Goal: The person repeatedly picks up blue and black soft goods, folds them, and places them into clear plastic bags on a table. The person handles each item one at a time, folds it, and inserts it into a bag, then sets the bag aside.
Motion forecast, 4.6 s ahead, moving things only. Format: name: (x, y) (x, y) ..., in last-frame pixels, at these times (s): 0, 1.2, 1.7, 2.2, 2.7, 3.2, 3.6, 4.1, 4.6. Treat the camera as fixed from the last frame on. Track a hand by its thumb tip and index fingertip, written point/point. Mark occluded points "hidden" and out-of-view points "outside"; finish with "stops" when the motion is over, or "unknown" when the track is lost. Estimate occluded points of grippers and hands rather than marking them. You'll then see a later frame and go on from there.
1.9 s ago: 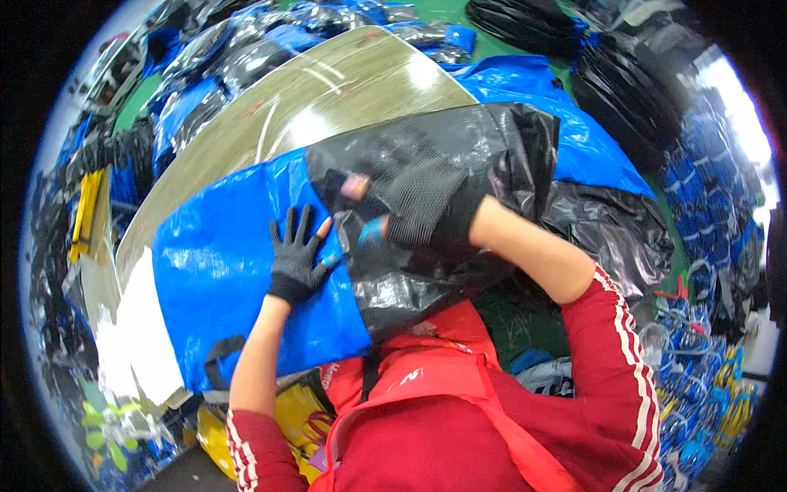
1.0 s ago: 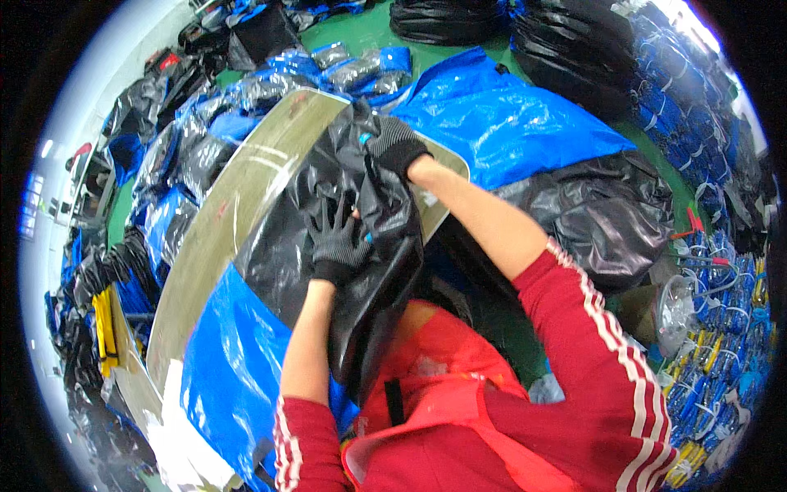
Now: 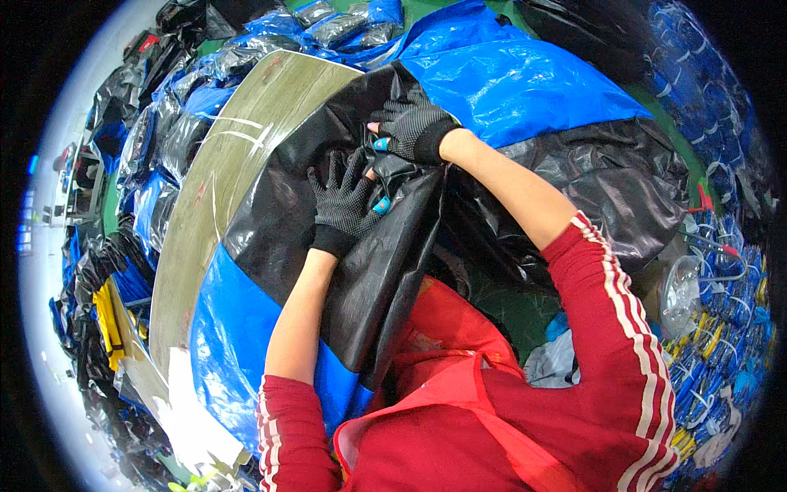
blue and black tarp bag: (314, 264) (314, 285) (309, 294) (308, 280) (316, 272) (320, 265) (315, 274) (318, 265) (289, 323)
left hand: (383, 208)/(371, 169) (309, 302)/(296, 276) (265, 439)/(252, 440) (241, 419)/(243, 416) (313, 283)/(275, 251) (250, 340)/(223, 331) (381, 251)/(325, 213) (384, 210)/(337, 182) (299, 300)/(270, 276)
right hand: (371, 163)/(362, 117) (338, 173)/(343, 159) (361, 146)/(365, 129) (368, 126)/(377, 113) (353, 143)/(367, 118) (338, 259)/(302, 230) (377, 139)/(370, 111) (382, 148)/(375, 118) (330, 336)/(285, 292)

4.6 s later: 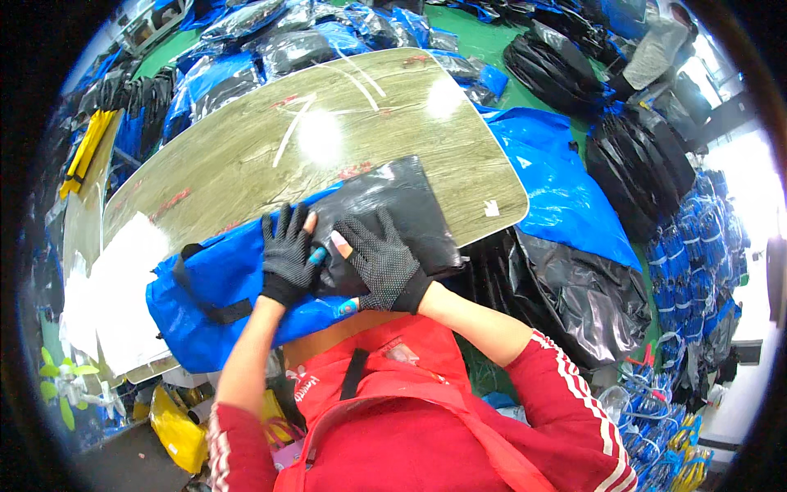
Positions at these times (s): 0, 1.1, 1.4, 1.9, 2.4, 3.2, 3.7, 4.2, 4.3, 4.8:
blue and black tarp bag: (307, 264) (331, 237) (374, 227) (379, 230) (396, 271) (359, 215) (406, 202) (404, 254) (404, 256) (313, 335)
clear plastic bag: hidden hidden hidden hidden hidden (140, 295) (219, 253) (235, 247) (236, 246) (239, 240)
left hand: (326, 251)/(314, 212) (293, 233)/(261, 200) (421, 171)/(409, 159) (379, 188)/(383, 158) (351, 241)/(354, 215) (142, 290)/(139, 291) (287, 263)/(277, 253) (287, 257)/(279, 254) (284, 258)/(278, 254) (268, 284)/(266, 275)
right hand: (343, 298)/(333, 234) (328, 279)/(319, 257) (346, 296)/(333, 280) (398, 216)/(404, 172) (448, 257)/(433, 239) (413, 224)/(406, 205) (463, 222)/(455, 200) (457, 241)/(444, 229) (458, 243)/(445, 231) (366, 307)/(369, 286)

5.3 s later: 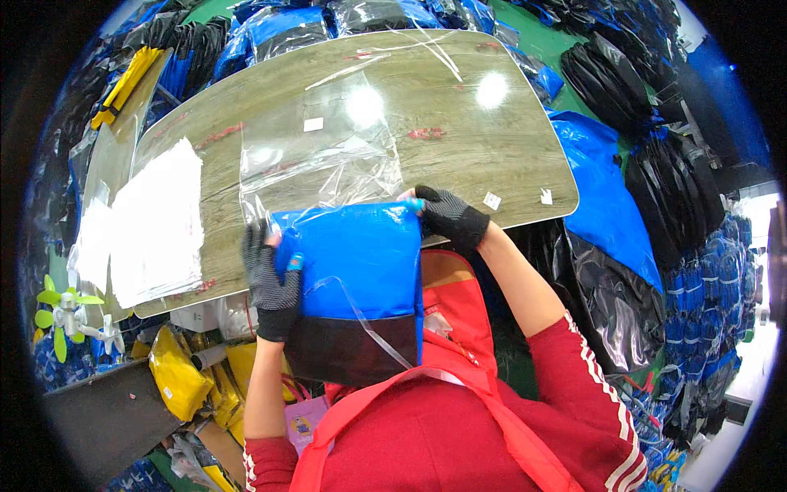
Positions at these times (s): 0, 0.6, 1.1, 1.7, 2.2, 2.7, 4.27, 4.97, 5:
blue and black tarp bag: (353, 289) (357, 282) (364, 285) (366, 290) (368, 295) (368, 295) (399, 296) (408, 293) (408, 293)
clear plastic bag: (320, 154) (313, 163) (319, 168) (330, 170) (340, 171) (353, 185) (383, 221) (396, 212) (396, 211)
left hand: (290, 254)/(271, 231) (285, 241)/(287, 233) (294, 250)/(299, 244) (295, 256)/(297, 250) (302, 247)/(300, 238) (303, 268)/(307, 257) (358, 318)/(334, 286) (339, 303)/(331, 283) (340, 302)/(334, 282)
right hand: (408, 206)/(395, 203) (405, 185)/(403, 185) (434, 222)/(441, 216) (445, 228)/(444, 220) (433, 230)/(431, 229) (437, 285)/(435, 279) (445, 286)/(443, 258) (461, 316)/(455, 303) (461, 316)/(455, 303)

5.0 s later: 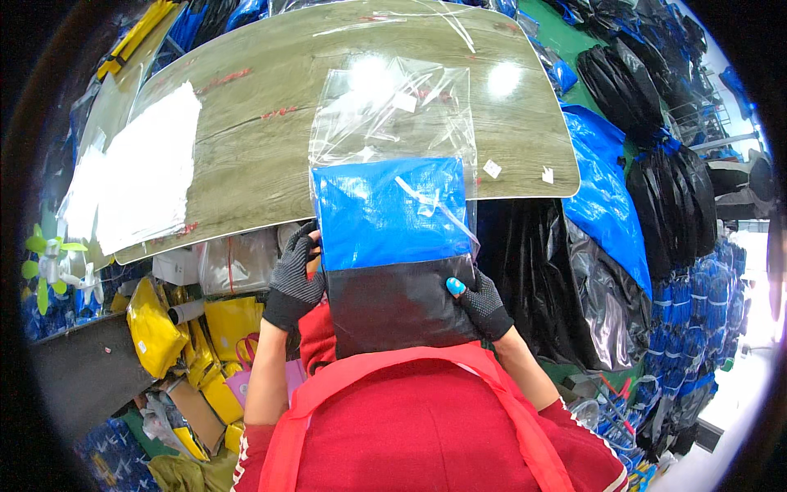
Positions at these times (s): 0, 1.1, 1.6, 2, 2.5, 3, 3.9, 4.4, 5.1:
blue and black tarp bag: (396, 252) (384, 250) (376, 255) (389, 252) (390, 255) (368, 121) (400, 79) (370, 104) (384, 222)
clear plastic bag: (393, 166) (393, 172) (374, 200) (388, 221) (390, 228) (351, 103) (405, 67) (372, 34) (383, 189)
left hand: (323, 255)/(320, 233) (303, 241)/(313, 231) (304, 259)/(303, 236) (357, 339)/(345, 302) (345, 263)/(339, 240) (352, 231)/(352, 220) (228, 88)/(254, 68) unknown
right hand: (449, 283)/(443, 270) (453, 241)/(444, 234) (427, 279)/(416, 254) (442, 327)/(440, 310) (436, 269)/(437, 244) (431, 195)/(452, 138) (499, 77)/(483, 61) (629, 26)/outside (368, 78)/(356, 64)

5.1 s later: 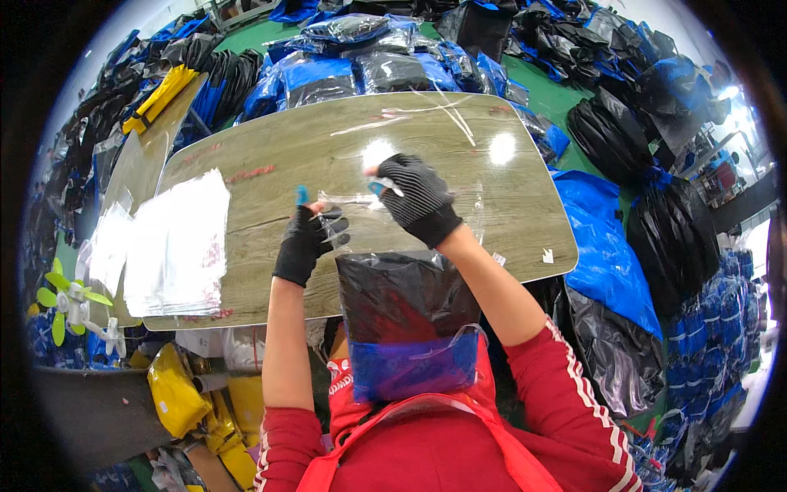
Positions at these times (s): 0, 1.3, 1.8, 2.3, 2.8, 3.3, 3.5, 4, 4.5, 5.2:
blue and black tarp bag: (408, 322) (407, 322) (397, 315) (391, 329) (385, 316) (424, 60) stops
clear plastic bag: (406, 295) (406, 302) (396, 309) (392, 325) (386, 312) (424, 60) stops
blue and black tarp bag: (605, 289) (605, 289) (605, 289) (605, 289) (605, 289) (631, 298) (656, 285) (496, 281) (469, 258) (301, 223)
thin peel-off plastic strip: (384, 188) (519, 163) hidden hidden hidden hidden hidden hidden hidden hidden
left hand: (317, 203)/(331, 205) (313, 206)/(325, 210) (297, 260)/(312, 259) (353, 292)/(358, 262) (332, 282)/(335, 273) (319, 168)/(338, 165) (358, 181)/(381, 191) (240, 170)/(257, 177) (302, 174)/(297, 167) (184, 274)/(174, 266)
right hand: (386, 191)/(375, 179) (500, 120)/(508, 118) (486, 255)/(471, 247) (415, 306)/(421, 253) (538, 331)/(533, 326) (595, 253)/(599, 243) (582, 303)/(572, 295) (505, 308)/(518, 293) (582, 279)/(587, 283) (480, 177)/(500, 168)

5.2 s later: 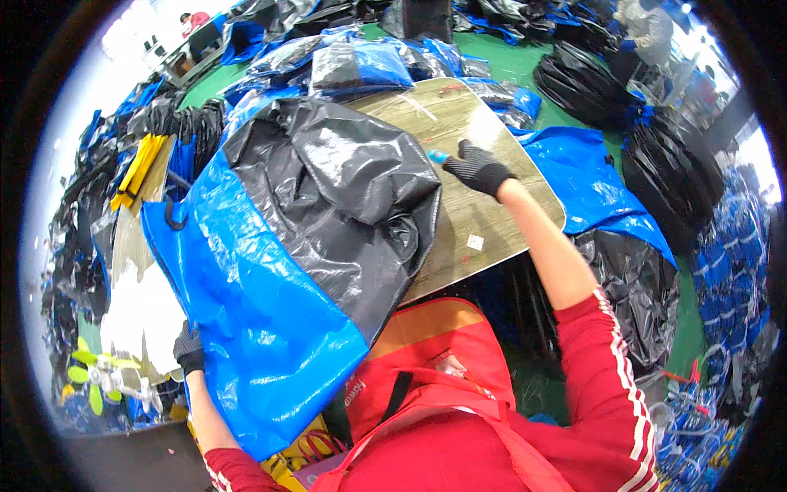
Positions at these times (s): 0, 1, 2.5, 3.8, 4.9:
blue and black tarp bag: (289, 252) (365, 244) (392, 240) (325, 223) (376, 280)
left hand: (196, 324)/(186, 319) (419, 242)/(411, 209) (470, 208)/(456, 178) (376, 233)/(365, 202) (325, 351)/(316, 329)
right hand: (436, 164)/(459, 148) (524, 164)/(540, 168) (536, 200)/(563, 171) (381, 166)/(351, 137) (504, 310)/(482, 305)

